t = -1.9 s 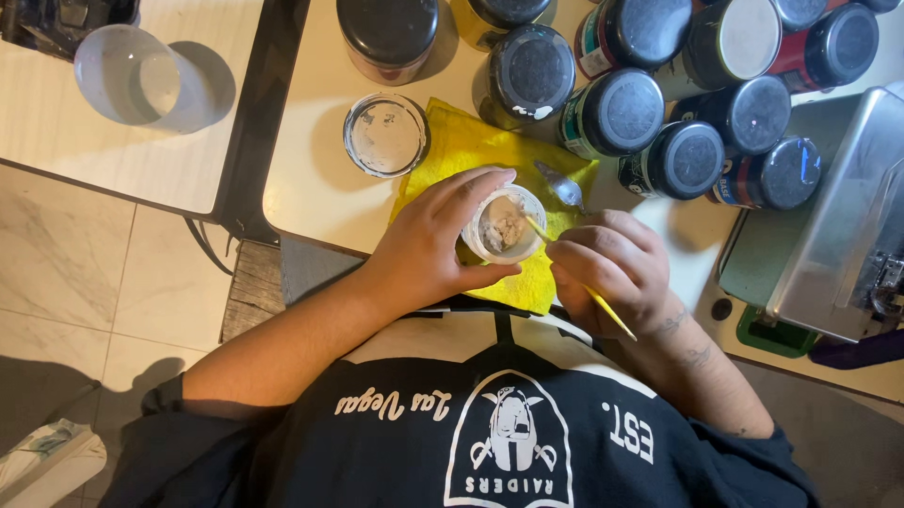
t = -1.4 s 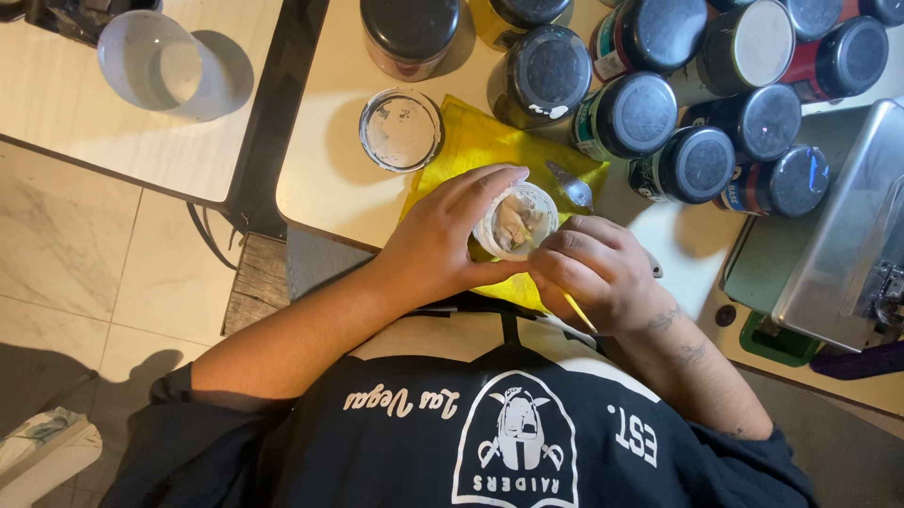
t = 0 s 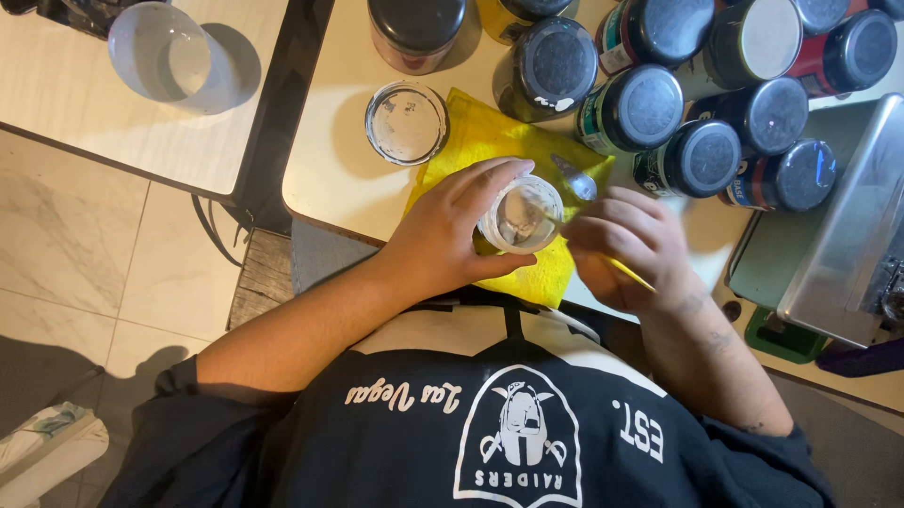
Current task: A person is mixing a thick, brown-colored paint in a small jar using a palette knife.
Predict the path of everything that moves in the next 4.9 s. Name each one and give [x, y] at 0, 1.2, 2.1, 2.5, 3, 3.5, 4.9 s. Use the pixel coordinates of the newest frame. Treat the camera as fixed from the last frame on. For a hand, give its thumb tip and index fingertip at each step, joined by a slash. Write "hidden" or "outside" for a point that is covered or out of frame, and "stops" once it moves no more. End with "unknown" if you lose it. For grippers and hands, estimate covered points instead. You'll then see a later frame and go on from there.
thin yellow mixing tool: [590, 246] [604, 240] [589, 242] [588, 225] [587, 228] [585, 233] [591, 242]
right hand: [579, 245]/[566, 246] [587, 232]/[575, 234] [571, 241]/[560, 238] [563, 219]/[560, 218] [560, 216]/[558, 223] [564, 227]/[556, 225] [571, 234]/[559, 236]

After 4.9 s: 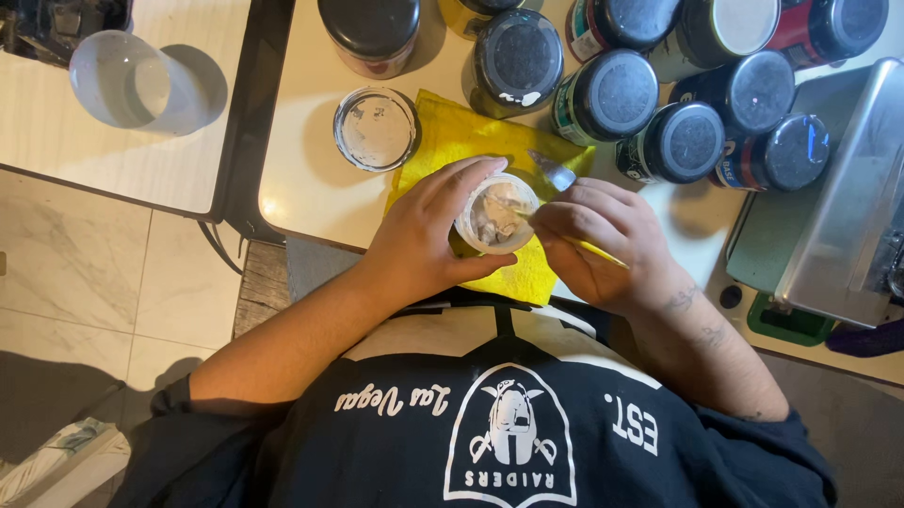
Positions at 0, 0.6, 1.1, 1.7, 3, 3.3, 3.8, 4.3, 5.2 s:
small white jar of beige paint: [499, 214] [495, 214] [495, 216] [497, 215] [490, 201] stops
thin yellow mixing tool: [568, 237] [558, 226] [561, 194] [561, 237] [555, 238] [545, 221] [541, 216] [546, 206] [552, 207]
left hand: [518, 259]/[499, 161] [518, 258]/[499, 162] [514, 258]/[499, 160] [517, 258]/[500, 161] [510, 242]/[492, 153] [493, 248]/[495, 162] stops
right hand: [546, 229]/[535, 232] [528, 217]/[531, 217] [543, 189]/[530, 205] [539, 232]/[523, 235] [542, 243]/[530, 240] [529, 223]/[521, 220] [525, 221]/[519, 215] [530, 207]/[525, 209] [530, 201]/[526, 206]

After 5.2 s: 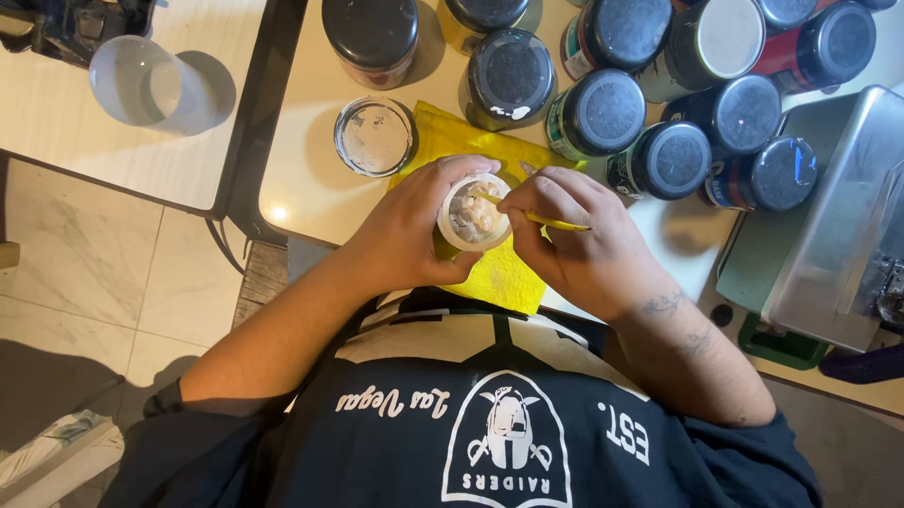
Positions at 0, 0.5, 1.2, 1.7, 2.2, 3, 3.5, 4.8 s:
thin yellow mixing tool: [535, 216] [525, 221] [556, 222] [526, 234] [530, 229] [543, 208] [524, 212] [548, 225]
left hand: [486, 254]/[486, 169] [487, 255]/[485, 168] [483, 257]/[482, 170] [482, 255]/[483, 169] [481, 258]/[482, 170] [486, 258]/[485, 169] [484, 257]/[482, 171] [494, 254]/[495, 186]
right hand: [514, 209]/[510, 214] [499, 216]/[501, 216] [534, 209]/[531, 216] [505, 220]/[498, 229] [505, 218]/[502, 220] [519, 208]/[519, 215] [500, 213]/[503, 209] [530, 223]/[519, 238]

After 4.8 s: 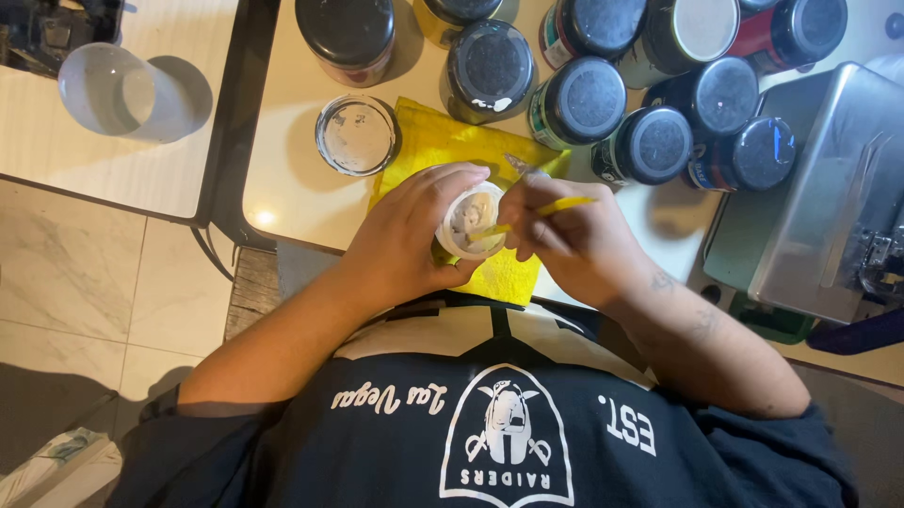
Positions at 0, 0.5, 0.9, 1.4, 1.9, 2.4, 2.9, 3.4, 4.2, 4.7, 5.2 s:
thin yellow mixing tool: [534, 214] [541, 277] [529, 257] [536, 229] [527, 237] [545, 229] [525, 234] [531, 254] [565, 208] [541, 243] [564, 263]
left hand: [483, 246]/[479, 178] [460, 266]/[493, 180] [493, 281]/[485, 161] [487, 264]/[485, 182] [491, 258]/[487, 177] [491, 260]/[483, 179] [490, 259]/[482, 179] [489, 260]/[484, 178] [488, 261]/[485, 177] [493, 261]/[484, 175] [498, 268]/[489, 173]
right hand: [516, 214]/[506, 229] [512, 268]/[507, 264] [515, 256]/[509, 253] [515, 236]/[509, 227] [505, 236]/[496, 230] [524, 221]/[519, 227] [506, 228]/[501, 229] [507, 249]/[502, 247] [544, 201]/[527, 209] [515, 233]/[510, 228] [543, 258]/[532, 247]

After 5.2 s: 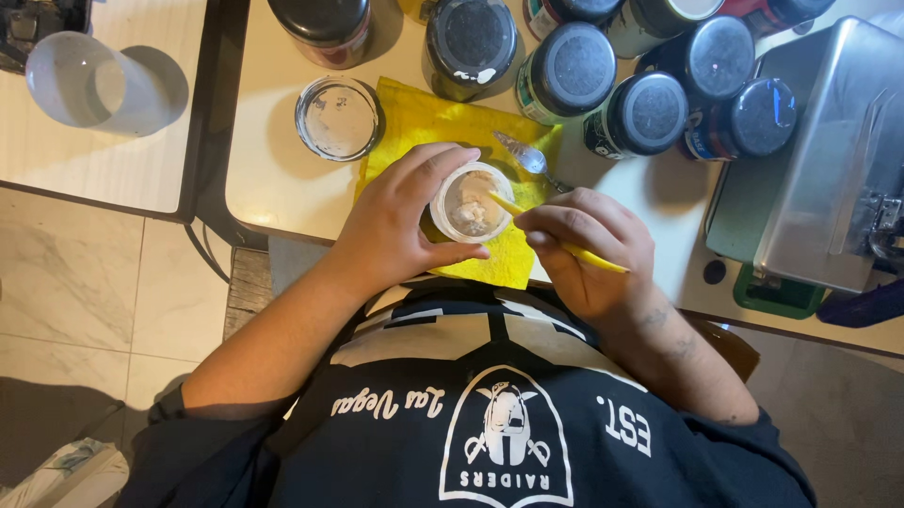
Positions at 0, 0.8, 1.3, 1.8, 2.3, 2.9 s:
thin yellow mixing tool: [557, 238] [529, 190] [523, 214] [525, 185] [524, 174] [554, 219]
right hand: [534, 235]/[523, 225] [520, 176]/[498, 194] [506, 204]/[502, 203] [487, 187]/[507, 186] [485, 175]/[505, 167] [528, 226]/[527, 212]

